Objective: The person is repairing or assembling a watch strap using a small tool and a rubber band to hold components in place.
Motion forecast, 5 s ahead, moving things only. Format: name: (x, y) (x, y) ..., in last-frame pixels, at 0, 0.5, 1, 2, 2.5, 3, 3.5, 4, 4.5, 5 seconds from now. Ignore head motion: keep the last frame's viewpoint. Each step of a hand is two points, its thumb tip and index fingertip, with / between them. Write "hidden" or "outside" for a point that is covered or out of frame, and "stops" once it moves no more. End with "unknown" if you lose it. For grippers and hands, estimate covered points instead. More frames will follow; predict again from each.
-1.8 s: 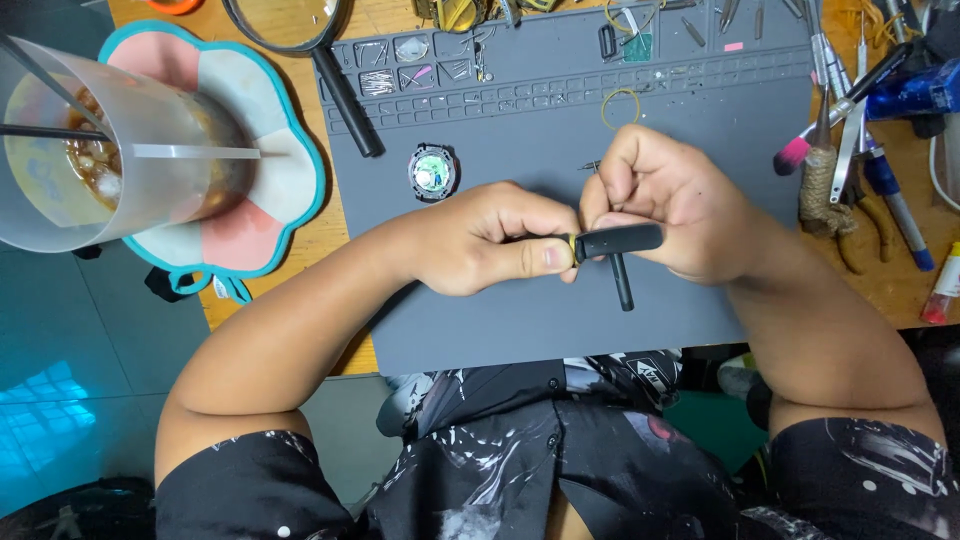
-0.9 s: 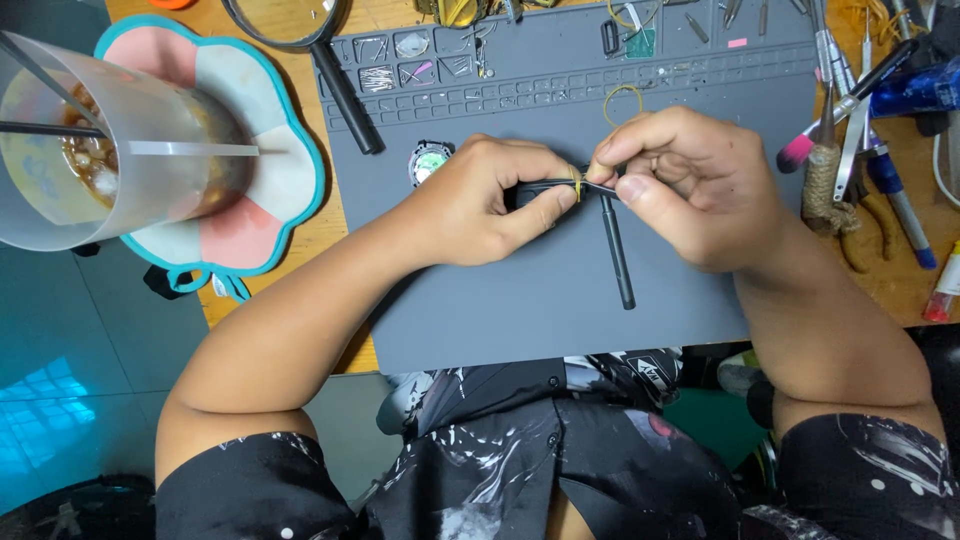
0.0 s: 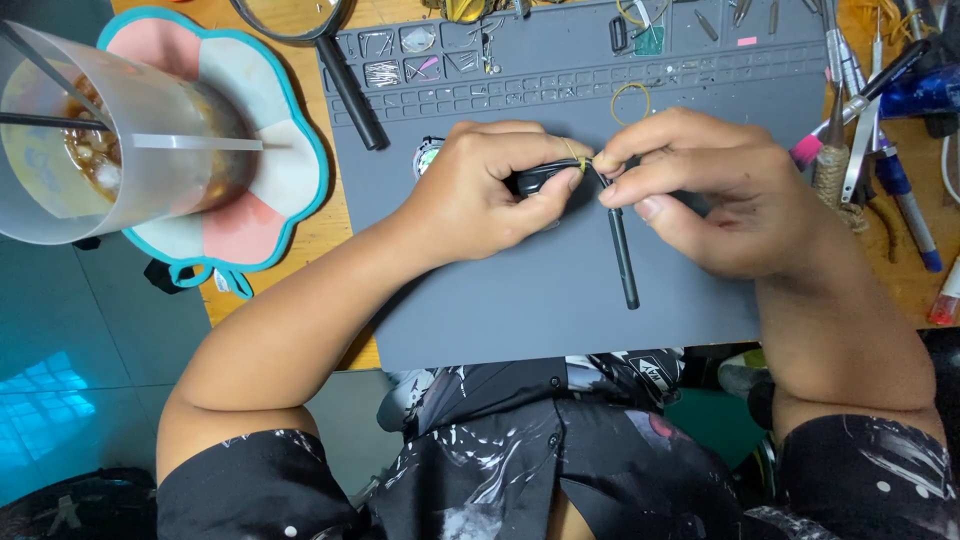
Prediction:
black watch strap: (558, 171) (583, 160) (589, 161) (595, 138) (584, 140) (589, 123) (581, 113) (578, 108) (577, 108) (593, 148)
yellow rubber band: (582, 162) (584, 159) (586, 161) (567, 153) (567, 150) (571, 139) (567, 132) (558, 136) (566, 137) (569, 154)
left hand: (574, 175)/(596, 164) (572, 173)/(588, 140) (581, 177)/(586, 138) (554, 162)/(571, 121) (560, 150)/(588, 127) (564, 141)/(582, 131) (556, 136)/(561, 142) (554, 132)/(560, 143) (548, 129)/(566, 132) (562, 164)/(580, 156)
right hand: (644, 188)/(610, 199) (604, 174)/(603, 188) (617, 195)/(618, 234) (571, 236)/(603, 244) (568, 248)/(583, 246) (598, 202)/(624, 202) (591, 194)/(602, 177) (570, 256)/(571, 231) (577, 237)/(583, 223) (631, 187)/(654, 148)

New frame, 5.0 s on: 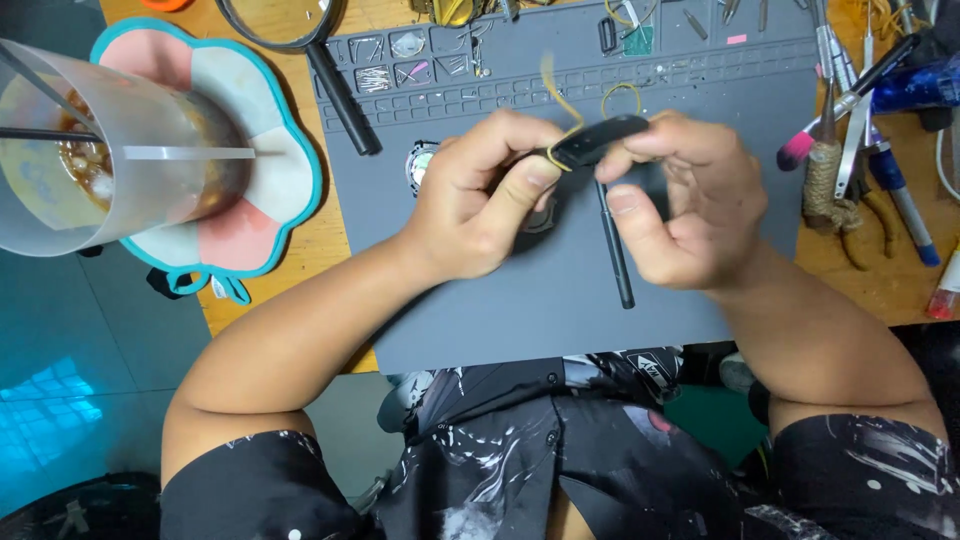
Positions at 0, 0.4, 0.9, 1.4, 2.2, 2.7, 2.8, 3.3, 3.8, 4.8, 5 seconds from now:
black watch strap: (578, 147) (561, 95) (555, 87) (450, 45) (474, 63) (522, 79) (536, 96) (561, 124) (575, 152) (560, 129) (554, 115)
yellow rubber band: (558, 153) (545, 116) (535, 120) (525, 124) hidden hidden hidden hidden hidden hidden hidden
yellow rubber band: (621, 102) (621, 102) (621, 102) (621, 102) (621, 102) (621, 102) (621, 102) (610, 80) (592, 93) (537, 137) (536, 140)
left hand: (547, 163)/(565, 155) (537, 128)/(542, 131) (535, 121)/(537, 143) (449, 77)/(468, 89) (466, 98)/(483, 108) (512, 116)/(524, 123) (523, 130)/(539, 134) (543, 146)/(549, 165) (553, 166)/(543, 191) (545, 148)/(534, 167) (543, 139)/(530, 163)
right hand: (619, 185)/(640, 146) (613, 130)/(632, 94) (620, 122)/(617, 75) (549, 144)/(561, 114) (538, 126)/(561, 111) (670, 49)/(682, 45) (629, 87)/(648, 62) (642, 79)/(643, 79) (629, 109)/(633, 107) (576, 157)/(573, 155) (579, 173)/(572, 179)

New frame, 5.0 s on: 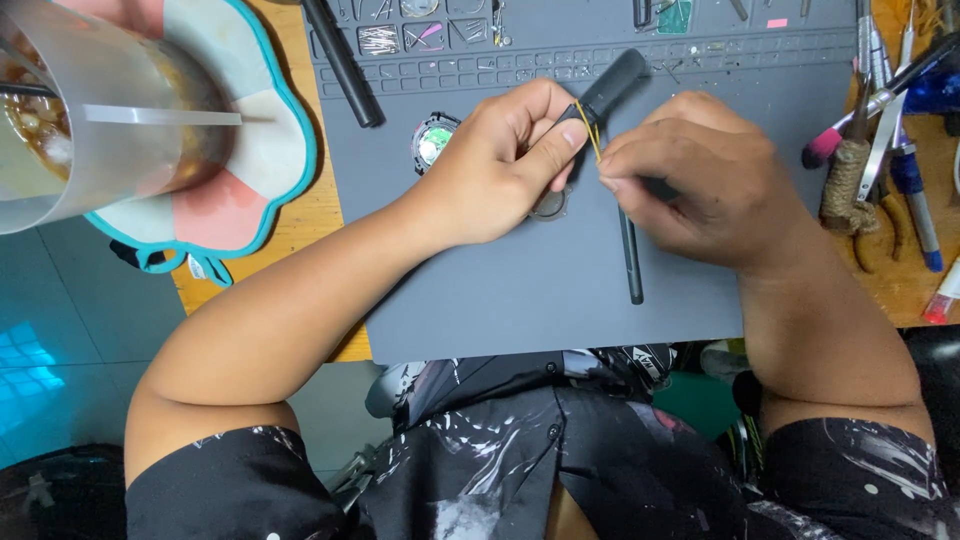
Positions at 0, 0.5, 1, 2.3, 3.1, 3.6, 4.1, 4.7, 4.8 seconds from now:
black watch strap: (597, 102) (601, 116) (610, 120) (613, 122) (621, 136) (611, 278) (636, 202) (617, 138) (630, 192)
yellow rubber band: (591, 132) (602, 136) (611, 178) (607, 162) (611, 160) (626, 258) (618, 209) (601, 164) (601, 206)
left hand: (582, 127)/(564, 154) (588, 140)/(583, 150) (597, 145)/(587, 163) (595, 146)/(595, 160) (594, 157)/(607, 168) (594, 288)/(582, 289) (609, 217)/(616, 224) (591, 165)/(589, 184) (595, 209)/(599, 222)
right hand: (617, 168)/(610, 174) (614, 160)/(617, 135) (637, 238)/(642, 260) (635, 190)/(631, 213) (633, 170)/(690, 216) (647, 195)/(628, 231) (656, 173)/(636, 163) (651, 165)/(697, 213) (650, 142)/(689, 207)

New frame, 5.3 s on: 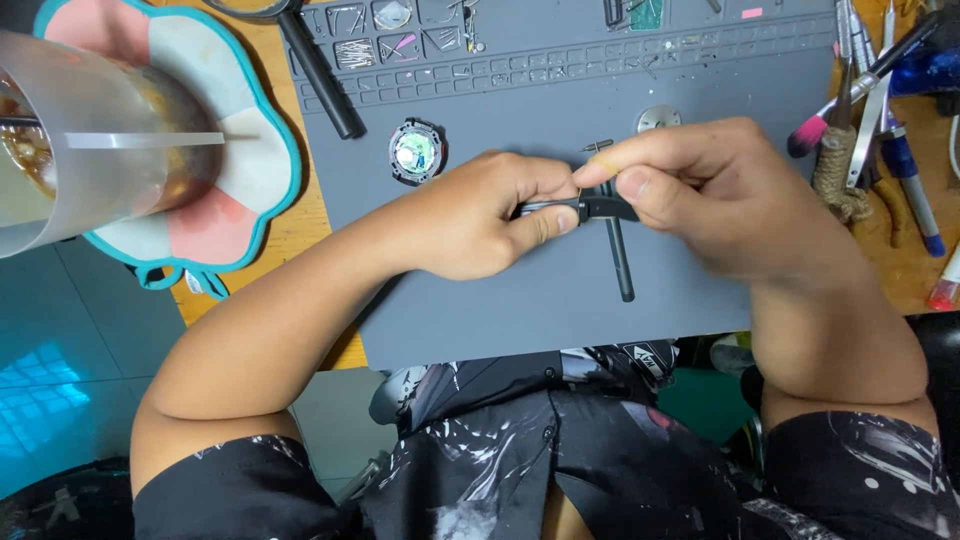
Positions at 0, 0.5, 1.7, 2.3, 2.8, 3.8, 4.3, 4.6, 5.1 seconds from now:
black watch strap: (588, 207) (574, 132) (594, 210) (577, 225) (588, 152) (580, 125) (565, 107) (583, 165) (580, 231)
yellow rubber band: (582, 207) (564, 159) (570, 217) (571, 224) (572, 168) (569, 144) (558, 139) (567, 179) (581, 224)
left hand: (571, 215)/(550, 231) (540, 155)/(545, 178) (560, 223)/(562, 236) (561, 236)/(534, 246) (558, 168)/(550, 193) (556, 139)/(542, 170) (542, 133)/(547, 149) (553, 182)/(568, 192) (569, 241)/(543, 252)
right hand: (626, 177)/(585, 178) (618, 195)/(592, 198) (589, 209)/(616, 218) (615, 216)/(575, 206) (609, 201)/(590, 208) (620, 184)/(596, 188) (590, 194)/(576, 193) (613, 176)/(608, 184) (613, 190)/(618, 161)

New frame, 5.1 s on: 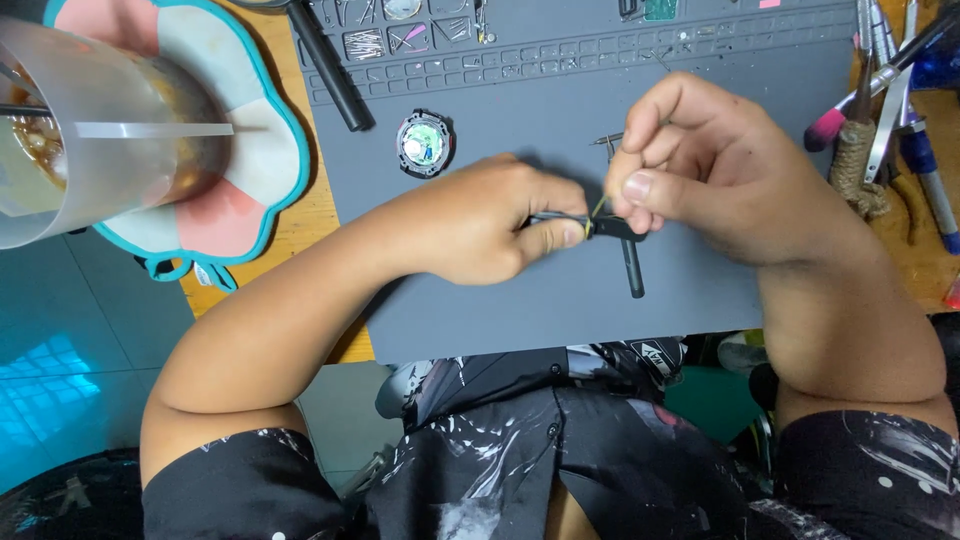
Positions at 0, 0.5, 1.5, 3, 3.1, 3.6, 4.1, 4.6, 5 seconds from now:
black watch strap: (591, 226) (582, 116) (557, 67) (558, 159) (553, 155) (573, 166) (574, 109) (574, 106) (593, 252)
yellow rubber band: (593, 219) (575, 133) (557, 108) (585, 159) (582, 153) (594, 169) (578, 123) (559, 127) (586, 249)
left hand: (580, 236)/(554, 248) (571, 132)/(559, 168) (532, 94)/(546, 116) (573, 163)/(534, 192) (574, 160)/(564, 186) (585, 171)/(548, 202) (566, 123)/(558, 149) (538, 125)/(545, 153) (577, 259)/(558, 269)
right hand: (626, 185)/(631, 155) (622, 176)/(601, 196) (622, 218)/(638, 203) (630, 179)/(616, 131) (628, 180)/(602, 164) (642, 173)/(624, 158) (616, 173)/(610, 169) (601, 207)/(620, 171) (636, 224)/(656, 186)

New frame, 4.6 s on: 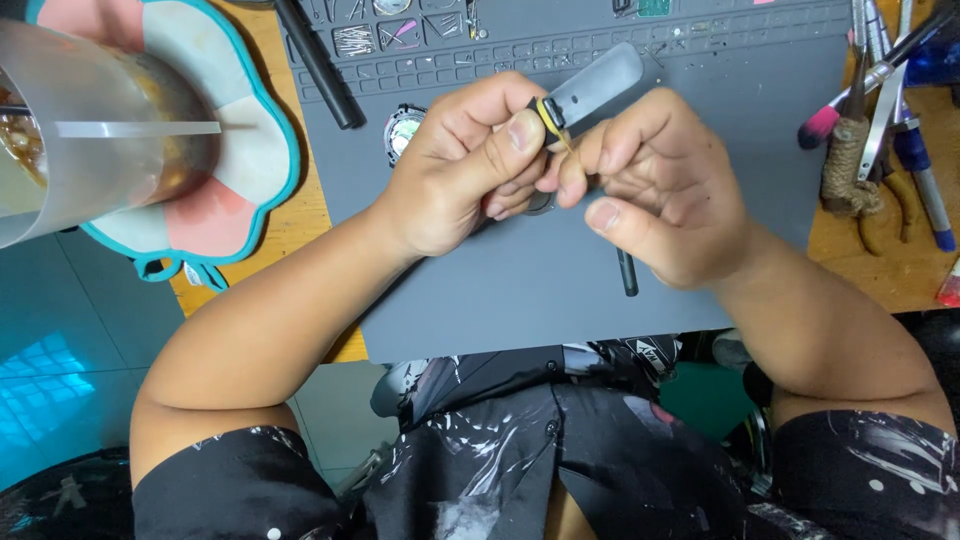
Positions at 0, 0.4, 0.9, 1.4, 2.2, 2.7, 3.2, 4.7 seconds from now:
black watch strap: (567, 105) (587, 253) (547, 160) (575, 156) (581, 144) (566, 146) (569, 102) (554, 64)
yellow rubber band: (552, 126) (579, 250) (568, 151) (590, 151) (588, 142) (590, 144) (571, 134) (558, 103)
left hand: (531, 124)/(538, 152) (571, 260)/(552, 269) (557, 167)/(525, 171) (576, 165)/(556, 168) (571, 158)/(563, 162) (566, 157)/(567, 158) (555, 126)/(559, 123) (521, 89)/(550, 115)
right hand: (595, 207)/(614, 171) (630, 224)/(650, 186) (621, 172)/(626, 176) (644, 175)/(637, 217) (642, 173)/(615, 189) (667, 189)/(719, 170) (604, 208)/(631, 213) (662, 179)/(695, 159)

